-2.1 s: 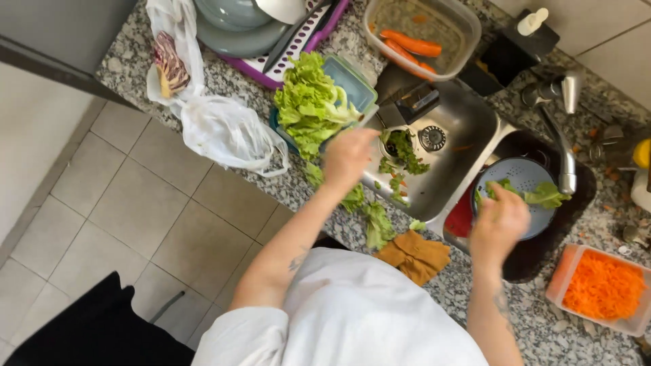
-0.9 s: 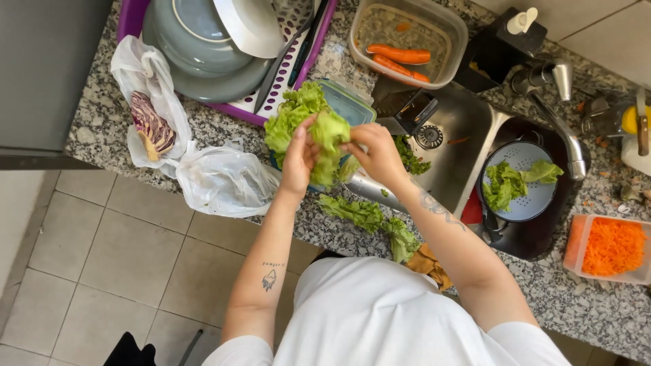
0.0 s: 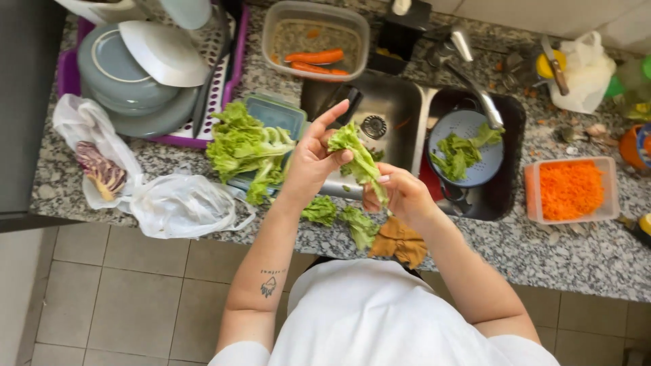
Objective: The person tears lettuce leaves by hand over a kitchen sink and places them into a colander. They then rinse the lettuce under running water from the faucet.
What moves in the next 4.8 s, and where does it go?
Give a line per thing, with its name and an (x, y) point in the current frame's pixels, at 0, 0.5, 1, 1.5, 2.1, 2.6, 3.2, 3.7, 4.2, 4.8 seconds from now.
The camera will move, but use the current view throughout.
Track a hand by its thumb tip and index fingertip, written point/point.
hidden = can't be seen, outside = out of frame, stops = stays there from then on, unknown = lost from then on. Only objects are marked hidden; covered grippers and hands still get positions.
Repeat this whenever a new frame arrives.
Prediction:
lettuce leaf with long pale stem: (357, 158) (513, 205) (530, 217) (531, 175) (520, 198) (533, 195) (506, 206) (484, 175) (481, 174) (474, 176)
left hand: (355, 154)/(340, 103) (519, 208)/(509, 162) (553, 197)/(531, 199) (444, 167)/(430, 147) (510, 181)/(505, 184) (546, 208)/(514, 187) (500, 191)/(505, 184) (481, 172)/(471, 159) (483, 172)/(478, 163) (466, 163)/(465, 166)
right hand: (380, 182)/(363, 177) (508, 193)/(488, 194) (521, 210)/(522, 219) (566, 151)/(545, 150) (594, 174)/(524, 175) (530, 200)/(520, 197) (521, 202)/(508, 200) (511, 169)/(496, 179) (498, 183)/(491, 171) (488, 202)/(483, 195)

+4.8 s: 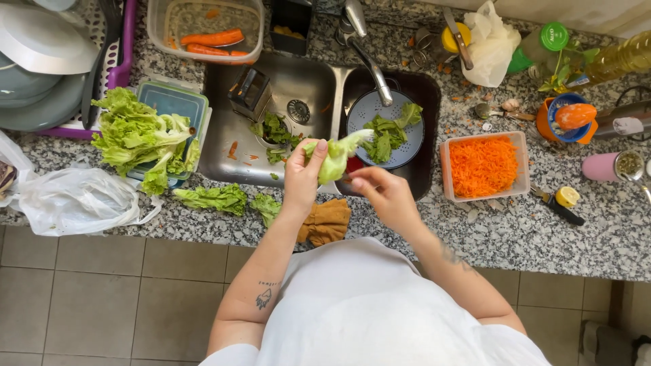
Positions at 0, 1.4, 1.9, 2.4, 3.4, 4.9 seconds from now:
lettuce leaf with long pale stem: (337, 156) (285, 158) (302, 163) (271, 153) (346, 168) (294, 137)
left hand: (325, 142)/(330, 146) (264, 161)/(284, 158) (298, 159)/(301, 148) (248, 144)/(246, 149) (350, 179)/(332, 160) (269, 141)/(274, 137)
right hand: (352, 182)/(351, 175) (336, 110)/(322, 106) (316, 161)/(316, 154) (434, 102)/(442, 104) (367, 174)/(366, 172) (323, 157)/(311, 105)

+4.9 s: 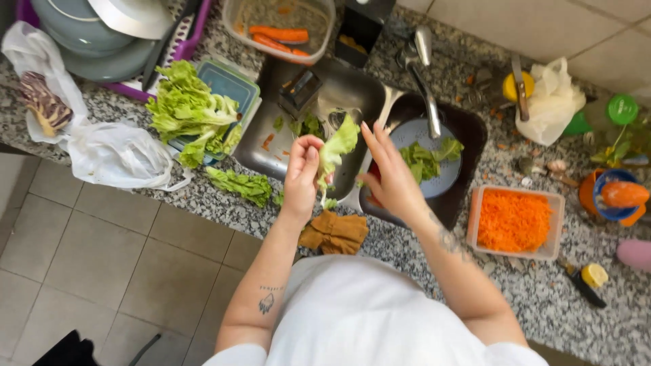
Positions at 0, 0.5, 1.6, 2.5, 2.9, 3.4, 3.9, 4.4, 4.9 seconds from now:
head of green lettuce: (190, 110) (190, 110) (155, 85) (164, 85) (171, 81) (171, 90) (172, 86) (184, 96) (184, 93)
lettuce leaf with long pale stem: (337, 148) (444, 162) (425, 157) stops
left hand: (313, 148)/(319, 145) (370, 228)/(366, 202) (162, 122)/(160, 115) (148, 91)/(149, 85) (164, 113)/(169, 114) (153, 87)/(150, 79) (157, 102)/(159, 111) (157, 85)/(142, 73) (161, 88)/(151, 77)
right hand: (360, 176)/(363, 124) (444, 193)/(431, 173) (181, 106)/(187, 95) (204, 95)/(208, 103) (199, 91)/(204, 94) (196, 92)/(201, 93) (193, 94)/(200, 97) (207, 94)/(211, 102) (205, 89)/(209, 100)

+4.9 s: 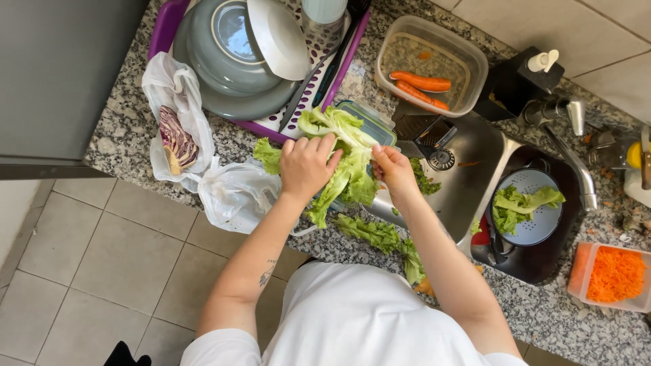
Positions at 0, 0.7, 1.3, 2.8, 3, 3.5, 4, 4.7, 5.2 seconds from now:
head of green lettuce: (341, 144) (358, 150) (358, 150) (358, 150) (347, 146) (339, 136) (342, 141) (337, 133) (332, 133)
broad frilly lettuce leaf: (280, 155) (351, 179) (430, 223) (520, 198) stops
small light green lettuce leaf: hidden hidden hidden hidden hidden hidden hidden (363, 146) (401, 159)
left hand: (342, 149)/(332, 137) (345, 133)/(365, 146) (505, 204)/(517, 218) (349, 190)/(327, 187) (331, 166)/(320, 162) (328, 156)/(323, 156) (329, 162)/(319, 153) (342, 174)/(343, 154) (354, 178)/(351, 159)
right hand: (377, 148)/(373, 157) (411, 192)/(412, 183) (548, 284)/(539, 262) (449, 216)/(443, 212) (372, 168)/(380, 144) (362, 146)/(369, 143) (365, 150)/(378, 137) (369, 165)/(373, 162) (403, 181)/(411, 176)

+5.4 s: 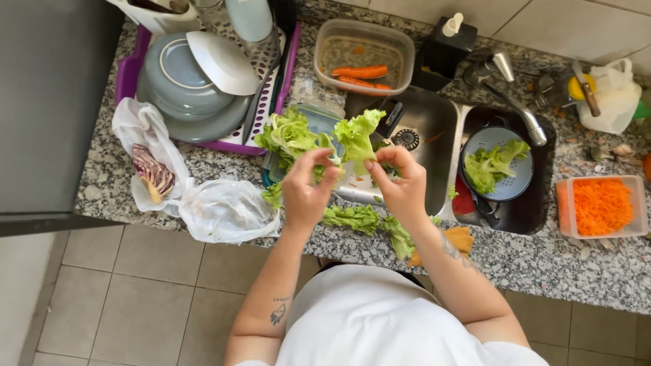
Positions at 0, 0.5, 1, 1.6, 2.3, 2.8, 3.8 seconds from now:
small light green lettuce leaf: (357, 136) (498, 162) (586, 190) (598, 203) (582, 193) (613, 168) (524, 154)
left hand: (343, 166)/(335, 154) (418, 148)/(418, 124) (581, 193)/(586, 177) (536, 184)/(536, 185) (583, 186)/(579, 188) (528, 98)/(518, 71) (480, 183)/(481, 179)
right hand: (365, 161)/(373, 160) (516, 172)/(521, 169) (594, 195)/(595, 187) (621, 196)/(602, 192) (589, 195)/(572, 195) (622, 174)/(617, 173) (524, 145)/(524, 145)

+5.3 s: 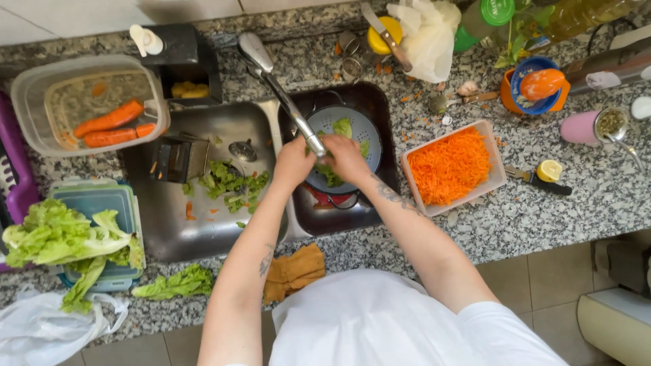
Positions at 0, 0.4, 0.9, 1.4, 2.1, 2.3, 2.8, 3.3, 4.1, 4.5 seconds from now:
small light green lettuce leaf: (328, 161) (307, 146) (320, 156) (318, 166) (317, 155) (316, 165) (332, 153) (334, 155) (332, 155) (327, 162)
left hand: (311, 150)/(314, 145) (286, 157)/(291, 132) (309, 151)/(313, 149) (308, 148)/(313, 156) (323, 166)/(313, 162) (326, 169)/(313, 155) (342, 149)/(328, 159) (265, 161)/(266, 156) (319, 158)/(309, 148) (314, 152)/(314, 149)
right hand: (322, 161)/(319, 144) (320, 155)/(319, 139) (322, 149)/(328, 150) (313, 155)/(326, 155) (305, 159)/(312, 149) (326, 133)/(325, 147) (327, 153)/(336, 137) (334, 154)/(334, 151) (345, 153)/(340, 140) (333, 167)/(327, 164)

